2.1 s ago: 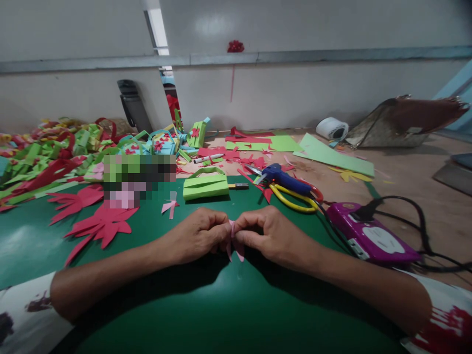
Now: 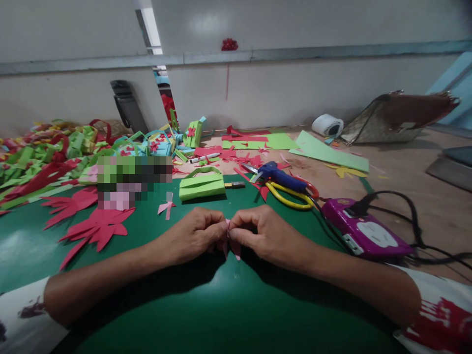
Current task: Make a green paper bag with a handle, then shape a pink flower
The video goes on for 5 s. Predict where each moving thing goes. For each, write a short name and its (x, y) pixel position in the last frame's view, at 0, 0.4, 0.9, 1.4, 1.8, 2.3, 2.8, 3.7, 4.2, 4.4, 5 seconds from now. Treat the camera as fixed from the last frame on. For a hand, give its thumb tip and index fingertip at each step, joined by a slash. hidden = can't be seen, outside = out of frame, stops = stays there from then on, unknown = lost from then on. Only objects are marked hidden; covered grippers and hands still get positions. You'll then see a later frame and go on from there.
left hand: (233, 225)/(226, 246) (233, 226)/(224, 247) (235, 227)/(226, 247) (237, 225)/(228, 246) (234, 230)/(229, 245) (228, 232)/(227, 247) (228, 228)/(227, 243) (228, 226)/(226, 240) (232, 227)/(227, 235) stops

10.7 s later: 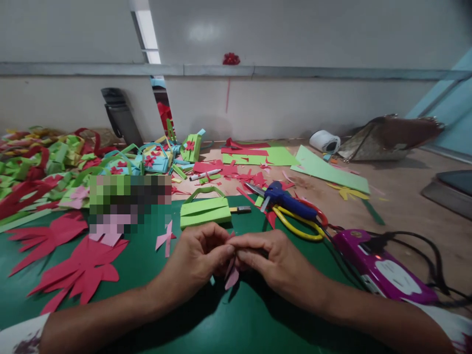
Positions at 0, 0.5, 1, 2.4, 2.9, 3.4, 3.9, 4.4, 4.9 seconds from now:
pink paper cutout with narrow petals: (232, 265) (236, 258) (239, 266) (239, 264) (245, 264) (234, 255) (242, 262) (231, 266) (229, 261)
left hand: (238, 245)/(232, 246) (234, 237)/(229, 247) (239, 250)/(234, 255) (246, 250)/(237, 253) (239, 240)/(234, 251) (237, 243)/(228, 248) (228, 225)/(236, 251) (248, 257)/(241, 267) (241, 260)/(232, 270)
right hand: (237, 252)/(222, 269) (246, 236)/(239, 221) (245, 251)/(243, 260) (241, 247)/(244, 262) (243, 242)/(243, 254) (241, 246)/(236, 239) (247, 245)/(249, 255) (243, 253)/(241, 257) (240, 244)/(242, 252)

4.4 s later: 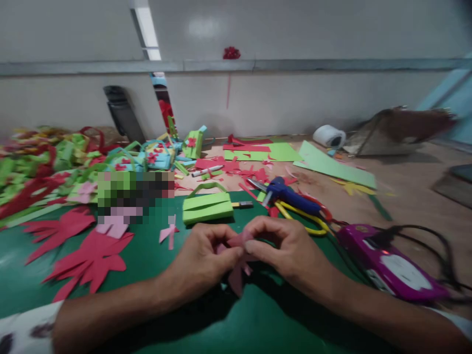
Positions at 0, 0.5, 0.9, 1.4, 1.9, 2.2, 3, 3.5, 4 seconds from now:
pink paper cutout with narrow petals: (237, 258) (236, 252) (232, 255) (201, 239) (185, 246) (187, 240) (211, 234) (234, 243) (235, 232)
pink paper cutout with broad petals: (116, 222) (116, 222) (116, 222) (116, 222) (116, 222) (125, 211) (162, 235) (204, 223) (200, 227)
left hand: (254, 249)/(248, 258) (247, 251)/(239, 261) (230, 265)/(227, 267) (187, 228)/(183, 250) (132, 222)/(126, 223) (135, 222)/(128, 224) (168, 220)/(162, 229) (206, 216)/(206, 214) (200, 216)/(205, 206)
right hand: (250, 245)/(247, 249) (247, 236)/(248, 245) (231, 234)/(239, 250) (209, 228)/(212, 241) (186, 230)/(193, 246) (187, 226)/(194, 241) (216, 230)/(216, 234) (242, 243)/(240, 247) (253, 233)/(249, 236)

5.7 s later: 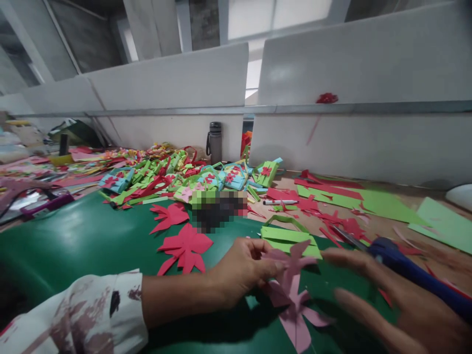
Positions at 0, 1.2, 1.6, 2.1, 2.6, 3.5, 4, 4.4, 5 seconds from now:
pink paper cutout with narrow petals: (289, 265) (319, 292) (317, 315) (346, 313) (338, 308) (270, 245) (238, 253) (226, 250) (209, 246)
pink paper cutout with broad petals: (296, 317) (296, 317) (296, 317) (296, 317) (296, 317) (296, 317) (296, 317) (333, 327) (382, 318)
left hand: (291, 267)/(286, 266) (313, 290)/(316, 297) (313, 332)/(313, 274) (337, 303)/(352, 315) (336, 301)/(334, 319) (280, 241)/(273, 252) (249, 251)/(239, 256) (277, 276)/(279, 268) outside/(333, 353)

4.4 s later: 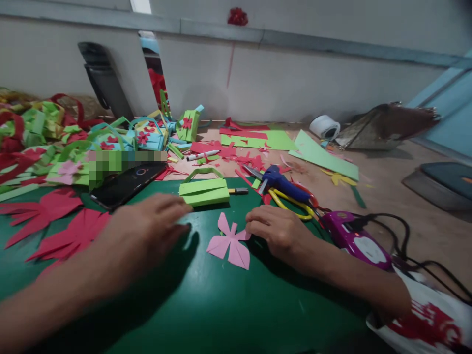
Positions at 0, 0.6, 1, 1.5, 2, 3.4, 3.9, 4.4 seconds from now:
pink paper cutout with narrow petals: (138, 219) (115, 224) stops
pink paper cutout with broad petals: (231, 240) (257, 221) (270, 210) (236, 228) (230, 233) stops
blue hot glue gun: (284, 185) (284, 185) (284, 185) (284, 185) (284, 185) (296, 164) (280, 209) (311, 194)
left hand: (183, 225)/(189, 216) (220, 265)/(223, 261) (214, 270)/(215, 236) (231, 267)/(230, 248) (239, 274)/(236, 259) (228, 264)/(227, 250) (229, 274)/(228, 251) (225, 260)/(226, 245)
right hand: (257, 224)/(248, 237) (278, 203)/(271, 207) (282, 192)/(287, 194) (258, 219)/(250, 222) (258, 230)/(247, 230) (297, 173)/(291, 161) (284, 239)/(282, 242) (307, 225)/(299, 228)

